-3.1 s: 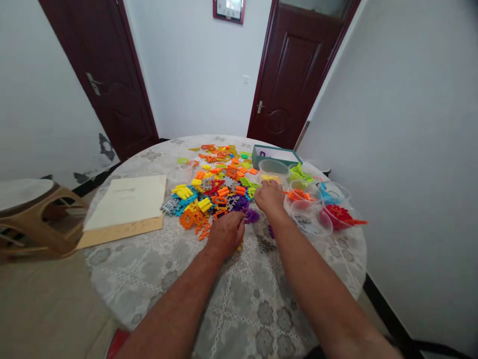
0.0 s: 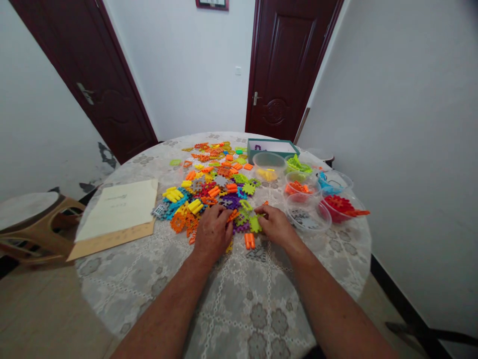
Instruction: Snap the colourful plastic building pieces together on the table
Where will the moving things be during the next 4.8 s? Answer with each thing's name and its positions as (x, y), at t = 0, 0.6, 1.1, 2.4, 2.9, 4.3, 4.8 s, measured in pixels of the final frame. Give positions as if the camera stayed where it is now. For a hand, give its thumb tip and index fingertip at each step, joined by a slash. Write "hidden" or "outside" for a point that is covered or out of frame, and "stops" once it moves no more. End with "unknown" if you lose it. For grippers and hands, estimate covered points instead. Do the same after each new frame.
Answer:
stack of lime green gear pieces: (254, 221) (261, 214) (243, 219) (221, 209) stops
purple toothed square piece: hidden (252, 220) hidden hidden hidden (264, 221) (264, 221)
left hand: (230, 220)/(234, 213) (247, 236)/(241, 230) (241, 226)/(241, 210) (222, 216)/(220, 201) (227, 215)/(222, 200) (225, 218)/(225, 202) (218, 216)/(216, 198)
right hand: (261, 218)/(254, 213) (268, 209)/(258, 203) (249, 213)/(243, 209) (247, 219)/(251, 218) (253, 209)/(256, 211) (229, 235)/(219, 232) (252, 195)/(248, 184)

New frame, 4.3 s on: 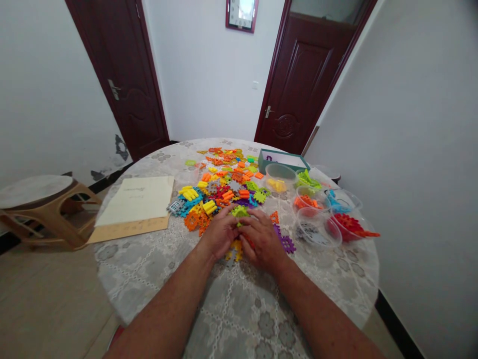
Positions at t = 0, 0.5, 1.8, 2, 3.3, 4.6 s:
stack of lime green gear pieces: (239, 212) (235, 211) (235, 212) (235, 212) (314, 180) hidden
left hand: (242, 221)/(241, 206) (235, 218)/(232, 200) (237, 220)/(234, 203) (238, 220)/(236, 204) (240, 213)/(236, 204) (232, 211)/(237, 207)
right hand: (243, 238)/(234, 233) (264, 203)/(261, 191) (243, 211)/(241, 206) (241, 212)/(239, 200) (325, 181)/(316, 178) unknown

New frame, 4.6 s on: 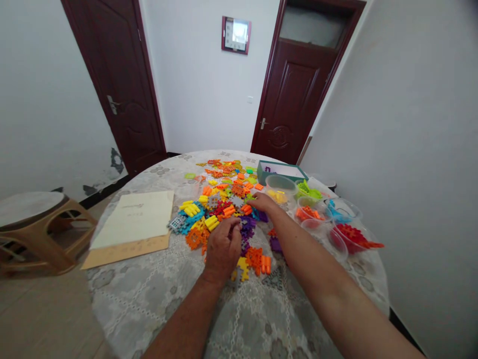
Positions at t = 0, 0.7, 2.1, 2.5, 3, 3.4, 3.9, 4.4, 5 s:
stack of lime green lattice pieces: hidden (269, 214) (254, 230) (253, 229) (251, 230) (257, 232) (310, 185) (323, 175) (314, 187)
left hand: (237, 227)/(242, 222) (243, 231)/(246, 223) (253, 233)/(247, 223) (246, 232)/(243, 218) (256, 234)/(251, 221) (259, 234)/(253, 222) (252, 228)/(247, 224) (247, 233)/(246, 228) (247, 231)/(247, 228)

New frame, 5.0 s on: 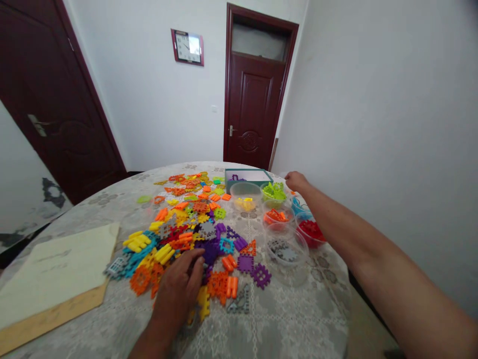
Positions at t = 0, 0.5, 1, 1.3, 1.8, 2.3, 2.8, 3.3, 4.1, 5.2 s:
orange ribbed tube piece: (229, 262) (229, 262) (236, 254) (238, 253) (239, 246) (240, 247) (226, 260) (269, 214) (283, 219) hidden
orange ribbed tube piece: (232, 287) (232, 287) (232, 287) (239, 285) (241, 279) (239, 269) (225, 265) (269, 217) (282, 221) hidden
flat orange gear pieces: (218, 285) (218, 285) (218, 285) (218, 285) (218, 285) (218, 285) (218, 285) (218, 285) (218, 285) (240, 246)
left hand: (204, 257)/(206, 251) (202, 258)/(207, 251) (221, 276)/(224, 264) (238, 292)/(242, 283) (240, 288)/(240, 276) (235, 274)/(237, 268) (219, 258)/(224, 254) (214, 258)/(217, 252) (190, 256)/(194, 248) (225, 271)/(215, 265)
right hand: (282, 170)/(285, 165) (237, 274)/(230, 268) (240, 255)/(238, 260) (244, 248)/(236, 248) (244, 246)/(237, 240) (245, 244)/(240, 240) (232, 259)/(229, 255) (274, 215)/(270, 212) (269, 240)/(263, 238) (241, 250)/(240, 247)

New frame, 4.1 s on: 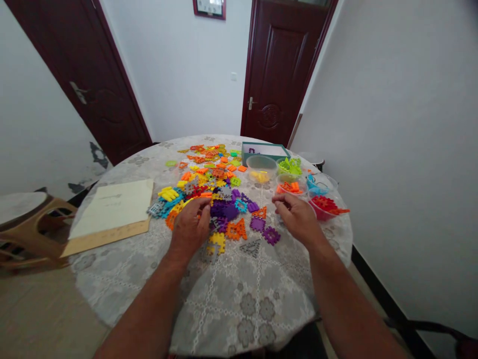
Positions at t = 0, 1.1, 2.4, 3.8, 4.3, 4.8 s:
flat orange gear pieces: (237, 230) (250, 206) (208, 203) (216, 207) (226, 212) (229, 218)
orange triangle piece: (261, 212) hidden hidden (248, 214) (237, 211) (233, 218)
grey gear piece: hidden (235, 216) (238, 228) stops
left hand: (209, 206)/(211, 202) (236, 225)/(227, 220) (214, 203)/(212, 203) (219, 210)/(216, 201) (225, 216)/(226, 204) (232, 221)/(234, 206)
right hand: (277, 203)/(272, 202) (251, 210)/(250, 209) (258, 220)/(257, 208) (253, 218)/(249, 207) (243, 217)/(241, 208) (242, 221)/(235, 211)

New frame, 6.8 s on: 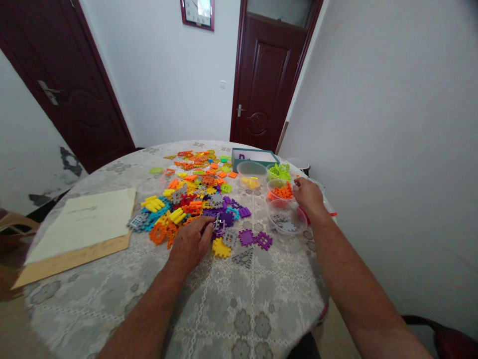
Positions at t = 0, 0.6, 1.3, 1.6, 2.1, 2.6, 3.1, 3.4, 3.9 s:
grey gear piece: (230, 238) (230, 238) (229, 243) (244, 258) (250, 259) (251, 252) (278, 222) (289, 215) (278, 220)
grey triangle piece: (243, 258) (243, 258) (243, 258) (243, 258) (243, 258) (254, 257) (281, 226) (291, 217) (279, 223)
left hand: (212, 226)/(215, 222) (199, 221)/(203, 218) (220, 251)/(221, 240) (226, 249)/(224, 238) (240, 267)/(236, 262) (241, 259)/(239, 253) (222, 234)/(222, 233) (210, 229)/(210, 228) (210, 233)/(208, 228)
right hand: (294, 186)/(293, 181) (294, 186)/(289, 181) (233, 241)/(228, 233) (248, 254)/(245, 254) (262, 266)/(260, 266) (258, 258)/(258, 252) (283, 230)/(281, 225) (297, 218)/(294, 213) (292, 225)/(285, 219)

